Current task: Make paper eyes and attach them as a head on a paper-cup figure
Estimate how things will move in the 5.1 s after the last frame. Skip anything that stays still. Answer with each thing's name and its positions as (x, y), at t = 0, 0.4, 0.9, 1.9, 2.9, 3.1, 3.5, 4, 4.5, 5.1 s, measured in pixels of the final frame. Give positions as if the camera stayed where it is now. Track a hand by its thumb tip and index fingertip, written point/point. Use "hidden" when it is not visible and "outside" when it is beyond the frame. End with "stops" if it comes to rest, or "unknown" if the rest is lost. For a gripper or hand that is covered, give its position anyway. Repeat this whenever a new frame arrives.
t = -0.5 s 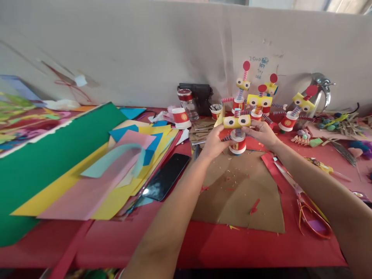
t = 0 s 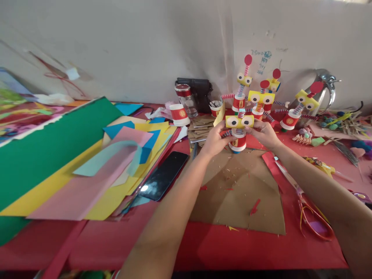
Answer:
left hand: (241, 137)/(235, 125) (239, 137)/(236, 129) (239, 137)/(236, 131) (238, 137)/(236, 130) (234, 135)/(229, 121) (234, 134)/(229, 121) (230, 135)/(224, 120) (221, 133)/(210, 120) (227, 129)/(221, 121) (234, 128)/(235, 124)
right hand: (243, 128)/(240, 131) (242, 129)/(238, 132) (243, 131)/(238, 132) (243, 131)/(238, 133) (246, 129)/(243, 125) (246, 129)/(244, 124) (256, 125)/(252, 117) (262, 127)/(262, 122) (243, 124)/(246, 117) (238, 125)/(241, 131)

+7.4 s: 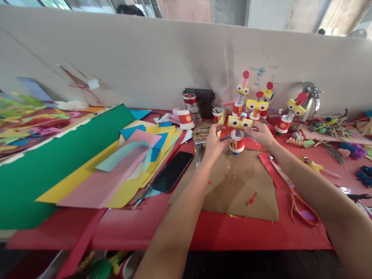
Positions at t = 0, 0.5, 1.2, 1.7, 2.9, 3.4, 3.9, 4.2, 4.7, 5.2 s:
paper-cup figure with yellow head: (237, 137) (237, 137) (238, 138) (238, 138) (231, 129) (231, 134) (228, 136) (231, 139) (239, 141) (235, 136)
left hand: (232, 140)/(223, 127) (231, 154)/(219, 145) (233, 168)/(227, 161) (231, 166)/(226, 158) (234, 132)/(225, 130) unknown
right hand: (241, 128)/(240, 127) (244, 130)/(243, 128) (262, 163)/(256, 166) (253, 185)/(245, 190) (234, 141)/(233, 139) (237, 124)/(239, 124) (233, 122)/(236, 126) (237, 124)/(242, 128) (242, 134)/(243, 126) (239, 123)/(238, 129)

